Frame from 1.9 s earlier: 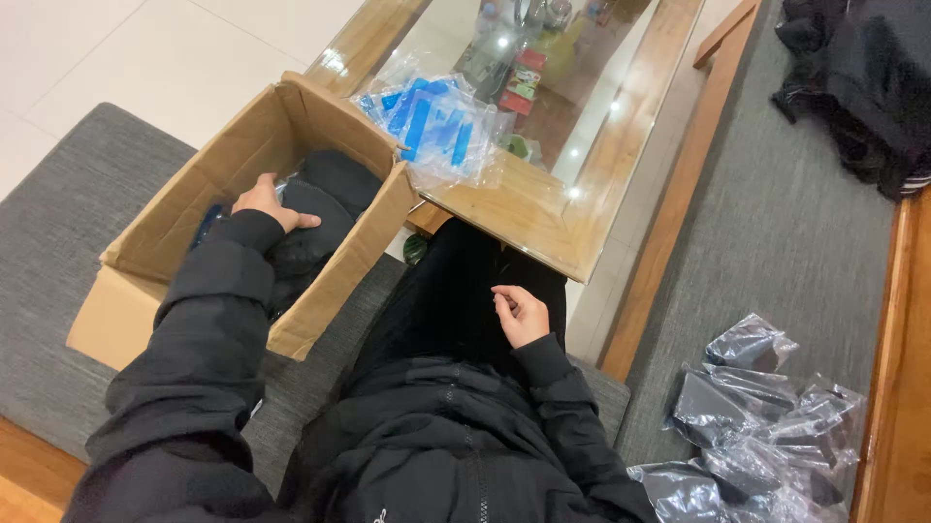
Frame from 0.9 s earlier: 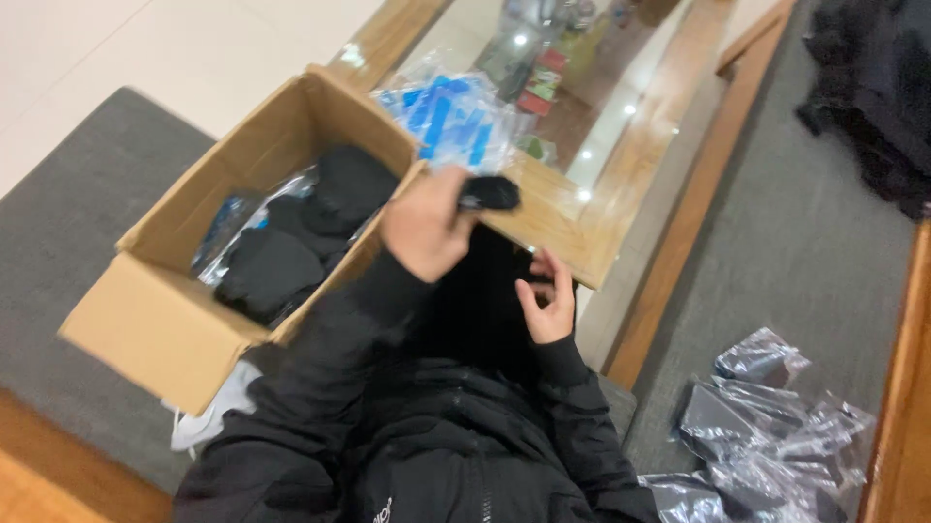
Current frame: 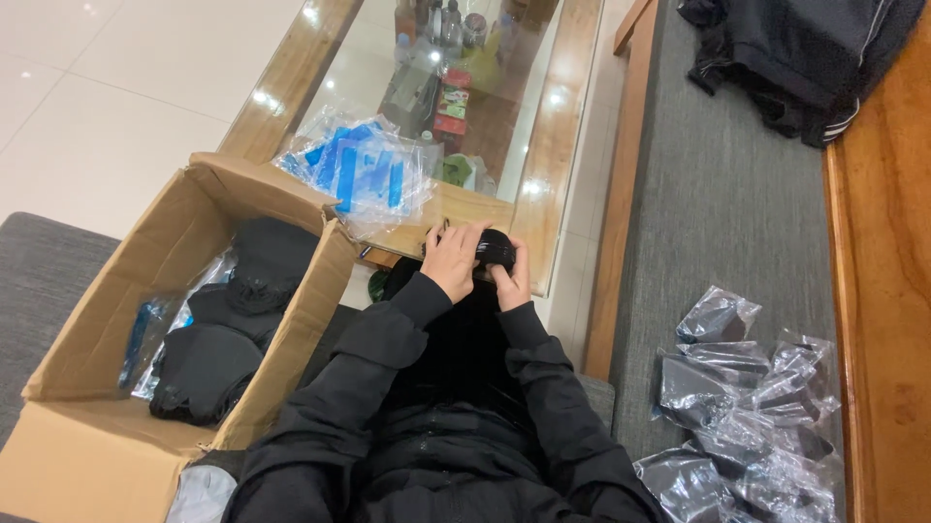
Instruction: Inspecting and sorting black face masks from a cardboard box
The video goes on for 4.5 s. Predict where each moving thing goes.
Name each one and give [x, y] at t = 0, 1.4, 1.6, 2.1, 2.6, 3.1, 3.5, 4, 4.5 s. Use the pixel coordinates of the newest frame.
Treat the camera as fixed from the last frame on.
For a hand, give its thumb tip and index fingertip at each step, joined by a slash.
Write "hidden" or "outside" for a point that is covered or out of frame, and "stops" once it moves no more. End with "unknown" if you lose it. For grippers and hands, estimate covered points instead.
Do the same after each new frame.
stack of black face masks: [484, 250] [442, 280] [439, 279] [435, 280] [427, 282] [428, 278] stops
black face mask: hidden hidden hidden hidden hidden hidden [467, 271] [510, 244] [513, 250]
left hand: [477, 265]/[488, 222] [457, 293]/[447, 276] [454, 291]/[445, 275] [453, 289]/[447, 274] [448, 291]/[445, 277] [450, 288]/[446, 275] [456, 299]/[443, 274] [445, 295]/[439, 280] [447, 294]/[441, 277]
right hand: [492, 265]/[502, 238] [470, 303]/[496, 270] [472, 305]/[490, 270] [474, 300]/[478, 281] [473, 302]/[464, 282] [469, 300]/[469, 280] [477, 297]/[478, 290] [529, 260]/[530, 261] [521, 269]/[537, 253]

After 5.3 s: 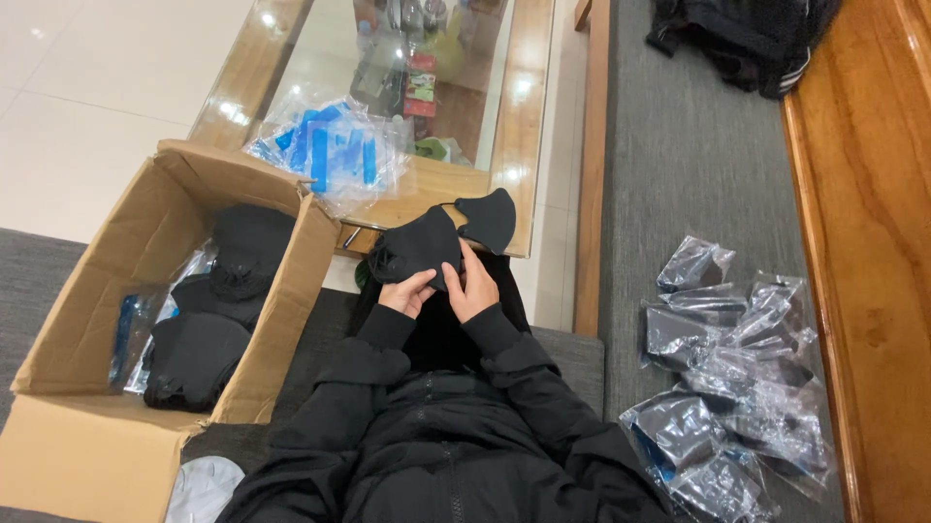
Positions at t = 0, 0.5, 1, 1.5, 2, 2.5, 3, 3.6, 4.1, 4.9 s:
black face mask: hidden hidden hidden [434, 237] [484, 213] [485, 219] stops
right hand: [446, 265]/[459, 238] [444, 269]/[459, 233] [442, 274]/[443, 253] [453, 262]/[453, 254] [499, 236]/[500, 233] [503, 237]/[515, 228] [495, 241]/[506, 230] [456, 251]/[465, 233] [445, 263]/[455, 231] [446, 258]/[452, 226]

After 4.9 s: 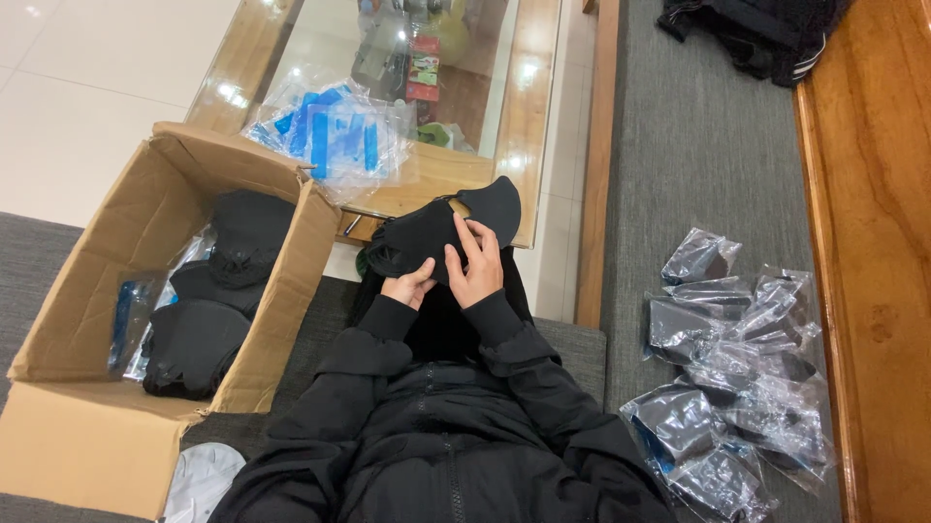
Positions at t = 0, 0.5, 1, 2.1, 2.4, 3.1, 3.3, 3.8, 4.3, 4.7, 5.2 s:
black face mask: hidden hidden [427, 223] [488, 206] stops
right hand: [449, 247]/[456, 214] [445, 248]/[443, 236] [447, 249]/[445, 242] [505, 226]/[519, 210] [502, 227]/[512, 213] [448, 250]/[460, 222] [447, 252]/[461, 222] [449, 252]/[455, 220] [441, 259]/[442, 251] [453, 252]/[450, 244] [470, 240]/[472, 231]

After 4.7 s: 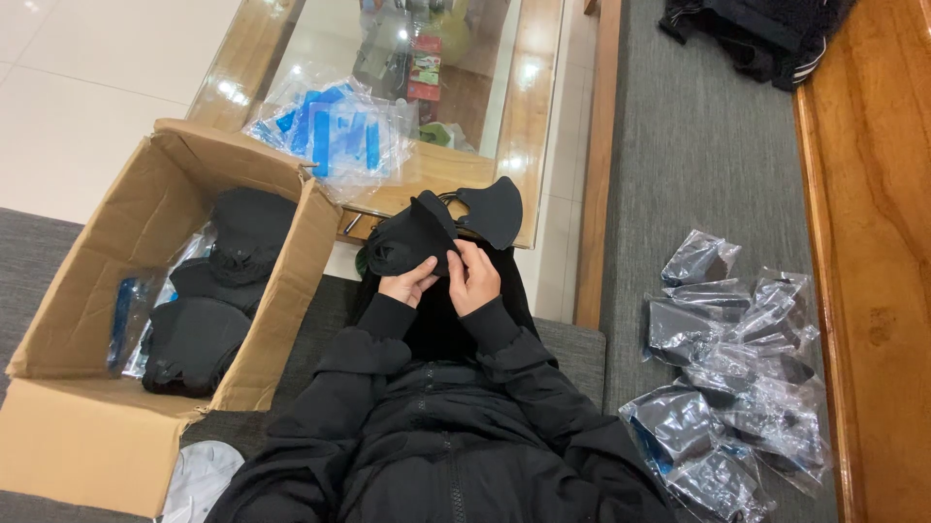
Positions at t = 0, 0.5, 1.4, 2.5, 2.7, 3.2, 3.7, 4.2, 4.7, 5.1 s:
black face mask: [432, 225] [432, 235] [485, 208] [490, 211] [490, 211] [490, 211] [490, 211] [490, 211] hidden hidden
black face mask: hidden hidden hidden hidden hidden hidden [428, 222] [419, 255] [487, 207] [486, 209]
right hand: [452, 252]/[450, 243] [470, 240]/[472, 231] [500, 229]/[508, 217] [441, 251]/[453, 215] [441, 252]/[453, 216] [440, 256]/[438, 245] [443, 255]/[441, 246] [449, 251]/[445, 246] [500, 226]/[504, 221] [501, 229]/[521, 210]

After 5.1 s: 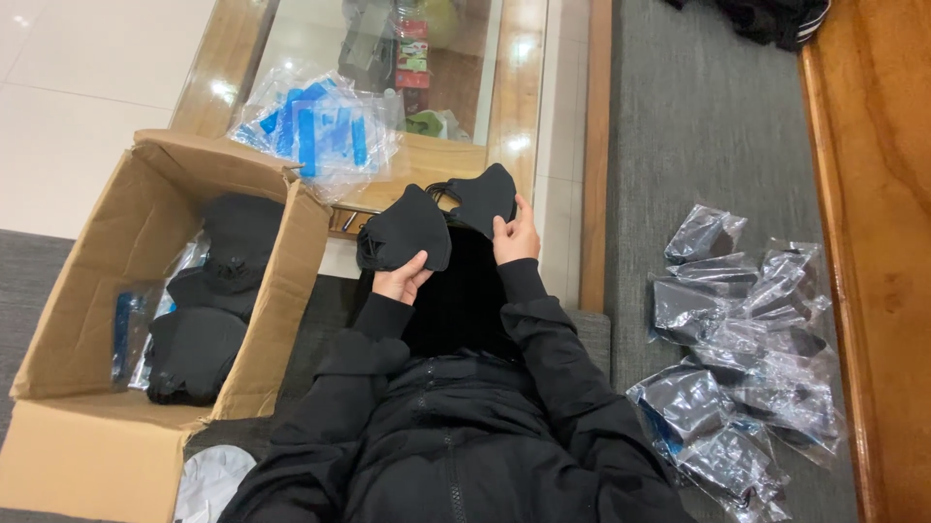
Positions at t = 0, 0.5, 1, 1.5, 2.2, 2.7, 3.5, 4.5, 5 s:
black face mask: hidden hidden hidden hidden hidden [413, 227] [481, 197] [485, 190] [485, 190]
left hand: [428, 256]/[413, 236] [433, 261]/[421, 238] [433, 254]/[420, 232] [429, 246]/[418, 232] [424, 248]/[412, 229] [420, 252]/[410, 234] [406, 242]/[399, 222] [423, 241]/[416, 222] [427, 255]/[421, 257]
right hand: [500, 219]/[519, 198] [499, 220]/[506, 200] [457, 237]/[458, 212] [451, 233]/[451, 203] [432, 247]/[434, 237] [449, 231]/[449, 226] [498, 222]/[512, 208] [434, 237]/[455, 197] [438, 241]/[452, 203]

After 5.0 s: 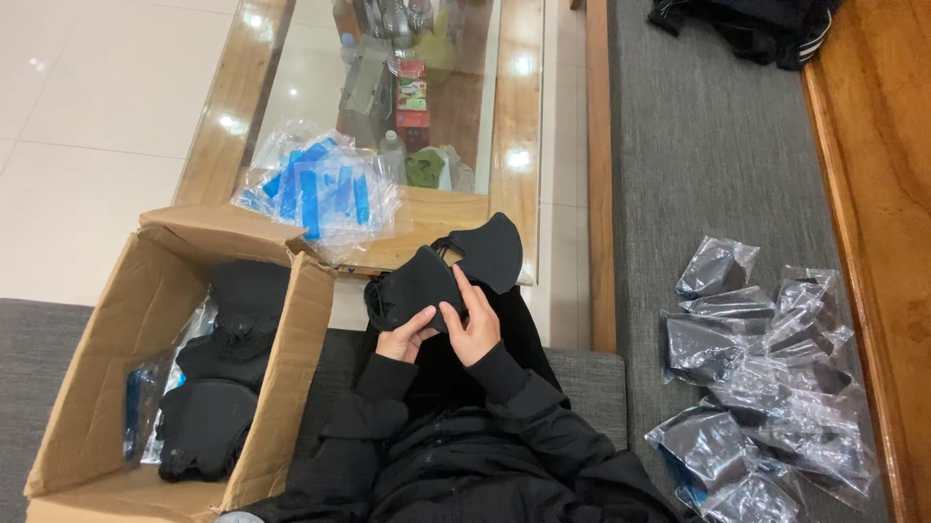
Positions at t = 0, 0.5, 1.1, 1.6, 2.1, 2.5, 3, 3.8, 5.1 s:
black face mask: hidden hidden hidden [426, 283] [484, 249] stops
left hand: [433, 317]/[427, 319] [431, 301]/[428, 299] [438, 312]/[426, 294] [440, 313]/[433, 306] [419, 301]/[419, 300] [422, 305]/[422, 306] [430, 307]/[427, 309] [434, 307]/[432, 305] [434, 304]/[426, 292]
right hand: [444, 305]/[456, 266] [443, 312]/[453, 273] [446, 307]/[448, 299] [455, 300]/[447, 292] [499, 271]/[509, 260] [504, 271]/[520, 250] [503, 272]/[513, 252] [443, 301]/[457, 269] [449, 305]/[446, 284]

